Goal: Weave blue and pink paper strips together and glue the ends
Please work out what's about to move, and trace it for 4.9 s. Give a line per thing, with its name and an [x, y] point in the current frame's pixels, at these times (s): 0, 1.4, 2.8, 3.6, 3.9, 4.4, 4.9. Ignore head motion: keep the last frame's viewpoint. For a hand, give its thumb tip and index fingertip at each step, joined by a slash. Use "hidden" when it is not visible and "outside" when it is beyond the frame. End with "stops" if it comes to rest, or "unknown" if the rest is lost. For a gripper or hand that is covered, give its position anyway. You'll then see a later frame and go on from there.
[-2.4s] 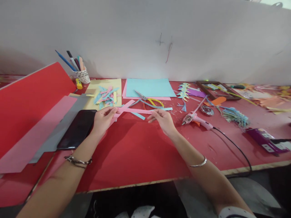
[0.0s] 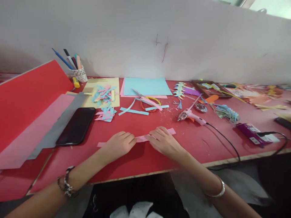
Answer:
long pink paper strip: [140, 139] [135, 143] [131, 144] [132, 144] [134, 143] [136, 143] [139, 144]
left hand: [129, 140]/[132, 143] [125, 145]/[120, 151] [122, 144]/[116, 150] [111, 145]/[113, 147] [111, 147]/[117, 147] [109, 147]/[119, 144] [136, 144]/[133, 148]
right hand: [150, 139]/[146, 139] [138, 143]/[141, 146] [133, 142]/[138, 144] [133, 142]/[137, 144] [135, 141]/[140, 143] [145, 139]/[149, 141] [144, 143]/[147, 145]

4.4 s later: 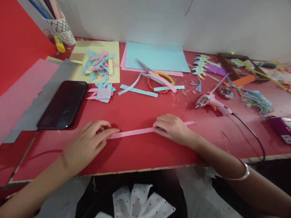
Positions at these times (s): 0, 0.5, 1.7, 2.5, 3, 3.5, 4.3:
long pink paper strip: [140, 131] [144, 133] [143, 132] [139, 133] [138, 134] [146, 134] [144, 134]
left hand: [105, 135]/[118, 132] [140, 133]/[135, 137] [144, 131]/[135, 135] [140, 131]/[130, 135] [136, 131]/[127, 137] [146, 135]/[143, 137] [144, 132]/[134, 137]
right hand: [152, 128]/[156, 131] [151, 134]/[153, 135] [160, 131]/[163, 132] [166, 128]/[171, 132] [177, 127]/[180, 132] [176, 133]/[174, 135] [174, 129]/[179, 134]

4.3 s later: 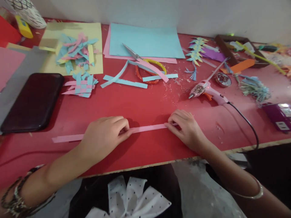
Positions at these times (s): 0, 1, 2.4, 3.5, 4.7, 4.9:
long pink paper strip: [132, 130] [126, 134] [121, 130] [127, 138] stops
left hand: [132, 128]/[122, 134] [147, 153]/[158, 129] [120, 133]/[126, 126] [133, 145]/[121, 155] [125, 138]/[122, 145] [118, 132]/[116, 140]
right hand: [165, 122]/[171, 128] [177, 120]/[179, 126] [153, 136]/[148, 126] [131, 137]/[138, 141] [129, 138]/[136, 145] [129, 137]/[138, 144]

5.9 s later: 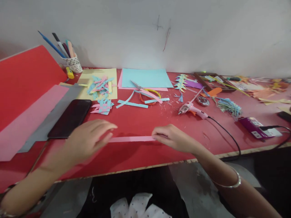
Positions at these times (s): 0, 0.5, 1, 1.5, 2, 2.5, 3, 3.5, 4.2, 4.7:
long pink paper strip: [134, 139] [138, 143] [139, 143] [129, 141] [137, 138] [139, 136] [146, 133] [141, 136] [121, 133] [134, 134]
left hand: [109, 134]/[112, 131] [138, 142]/[127, 156] [136, 142]/[133, 153] [120, 141]/[113, 151] [133, 135]/[128, 143] [123, 132]/[120, 139] [115, 119]/[120, 121] [141, 134]/[134, 144] [116, 132]/[109, 140] [128, 132]/[125, 138]
right hand: [153, 136]/[156, 142] [143, 143]/[143, 146] [156, 141]/[158, 144] [178, 128]/[181, 132] [142, 139]/[145, 144] [149, 136]/[153, 143] [159, 133]/[161, 140] [148, 135]/[149, 141] [181, 129]/[183, 135] [141, 134]/[146, 139]

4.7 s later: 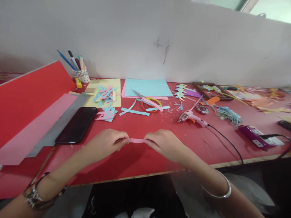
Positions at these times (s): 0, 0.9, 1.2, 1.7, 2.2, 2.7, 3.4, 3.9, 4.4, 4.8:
long pink paper strip: [136, 140] [161, 138] [145, 143] [143, 146] [120, 139] [148, 134] [123, 138] [132, 154] [130, 153] [133, 150]
left hand: [131, 138]/[127, 145] [104, 127]/[99, 132] [138, 141]/[136, 140] [143, 145]/[134, 153] [119, 137]/[113, 145] [112, 124]/[100, 132] [132, 105]/[127, 117] [147, 120]/[138, 125] [143, 115]/[139, 127] [144, 115]/[142, 127]
right hand: [143, 141]/[147, 146] [170, 140]/[176, 149] [155, 143]/[155, 148] [154, 145]/[156, 150] [180, 133]/[177, 138] [156, 134]/[159, 141] [134, 123]/[138, 128] [141, 110]/[146, 111] [144, 108]/[141, 111] [145, 107]/[140, 109]

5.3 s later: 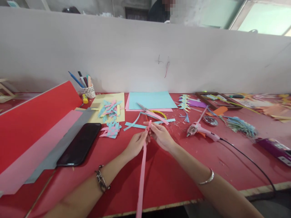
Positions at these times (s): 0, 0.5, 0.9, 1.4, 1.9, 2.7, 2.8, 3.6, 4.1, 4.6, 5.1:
long pink paper strip: [142, 174] [144, 168] [144, 165] [138, 163] [143, 164] [126, 165] [126, 166] [125, 168] [127, 168] [126, 170] [126, 174]
left hand: [150, 129]/[148, 142] [150, 130]/[149, 143] [152, 131]/[150, 142] [150, 124]/[148, 130] [151, 128]/[152, 126] [147, 128]/[151, 118] [146, 131]/[150, 116] [146, 133]/[149, 116] [151, 129]/[153, 124] [149, 127]/[145, 135] [147, 125]/[144, 135]
right hand: [149, 125]/[143, 124] [148, 125]/[147, 125] [150, 123]/[152, 130] [149, 126]/[153, 132] [150, 124]/[152, 131] [147, 125]/[150, 129] [146, 125]/[150, 128] [147, 126]/[148, 128] [151, 127]/[151, 129] [150, 128]/[151, 130] [147, 127]/[149, 135]

